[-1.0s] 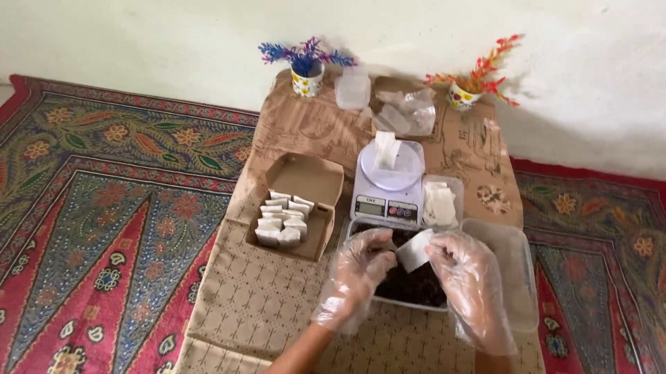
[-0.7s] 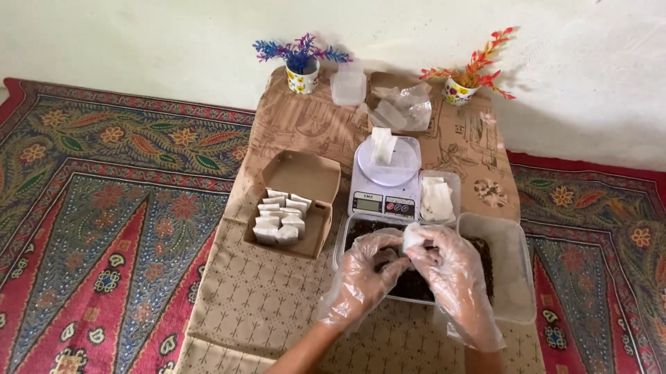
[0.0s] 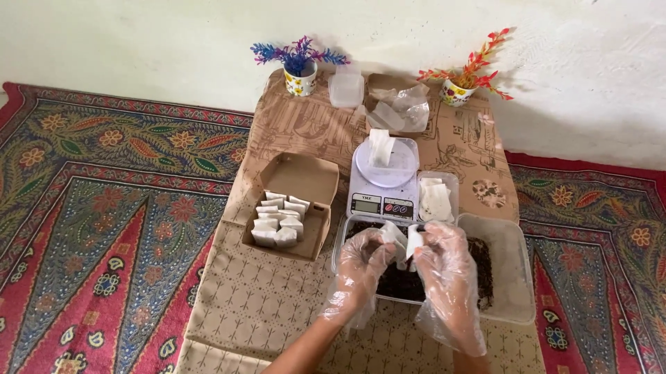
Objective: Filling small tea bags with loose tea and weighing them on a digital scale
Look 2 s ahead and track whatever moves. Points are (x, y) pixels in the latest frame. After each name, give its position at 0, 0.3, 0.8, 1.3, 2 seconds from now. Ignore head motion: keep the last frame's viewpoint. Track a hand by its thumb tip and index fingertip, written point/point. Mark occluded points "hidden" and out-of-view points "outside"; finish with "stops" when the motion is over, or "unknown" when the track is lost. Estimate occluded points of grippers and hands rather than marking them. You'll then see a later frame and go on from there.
left hand: (388, 248)/(394, 247) (394, 254)/(394, 245) (383, 256)/(389, 248) (390, 258)/(396, 249) (408, 257)/(408, 243)
right hand: (417, 255)/(426, 227) (390, 270)/(418, 222) (424, 254)/(432, 246) (418, 255)/(422, 254) (411, 256)/(412, 240)

